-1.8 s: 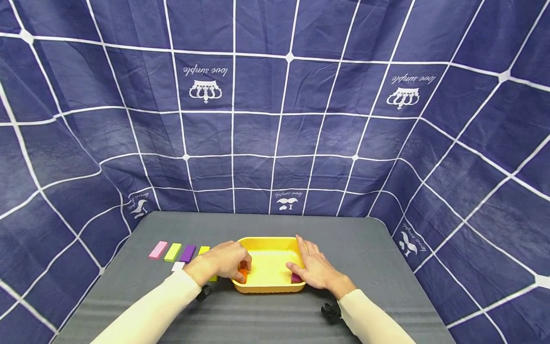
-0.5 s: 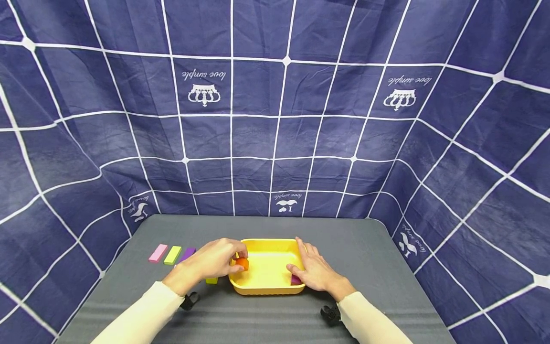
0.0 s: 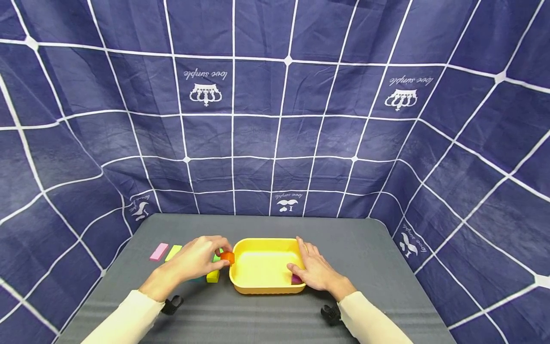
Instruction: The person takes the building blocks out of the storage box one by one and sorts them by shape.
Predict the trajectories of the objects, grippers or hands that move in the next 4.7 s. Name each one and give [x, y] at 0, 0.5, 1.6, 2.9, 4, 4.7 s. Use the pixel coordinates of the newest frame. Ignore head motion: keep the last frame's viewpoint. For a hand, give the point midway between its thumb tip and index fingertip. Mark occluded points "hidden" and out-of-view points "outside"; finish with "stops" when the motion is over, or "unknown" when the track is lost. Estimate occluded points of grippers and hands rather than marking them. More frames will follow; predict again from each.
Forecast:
orange cube block: [228, 258] [212, 257] [171, 260] [162, 271] stops
left hand: [224, 263] [210, 261] [165, 265] [165, 265] [267, 264] [290, 278]
right hand: [290, 255] [290, 255] [290, 255] [296, 257] [297, 270] [299, 272]

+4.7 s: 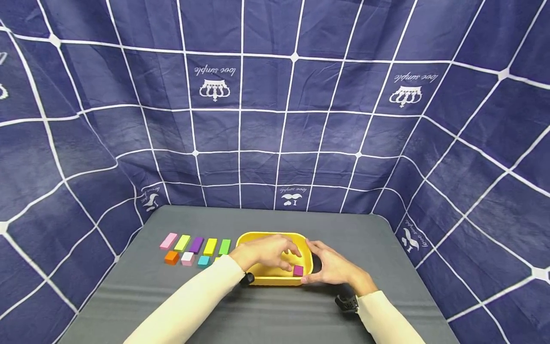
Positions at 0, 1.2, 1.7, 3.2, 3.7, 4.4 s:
magenta cube block: [298, 271] [297, 271] [295, 267] [269, 252] [253, 245] [228, 238]
left hand: [293, 269] [295, 277] [293, 272] [267, 256] [250, 250] [225, 241]

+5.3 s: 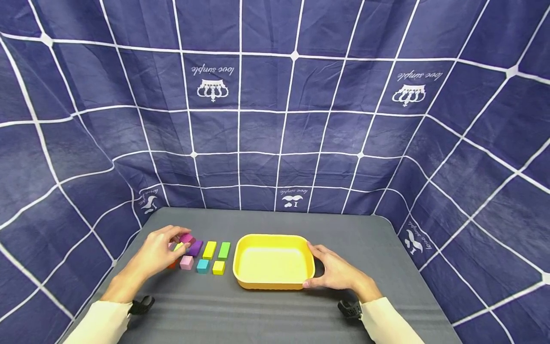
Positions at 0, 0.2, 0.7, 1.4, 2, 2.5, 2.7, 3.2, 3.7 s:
magenta cube block: [187, 239] [177, 241] [162, 247] [156, 257] stops
left hand: [183, 242] [174, 244] [156, 250] [150, 260] [150, 261] [149, 259] [148, 252] [168, 242] [205, 248]

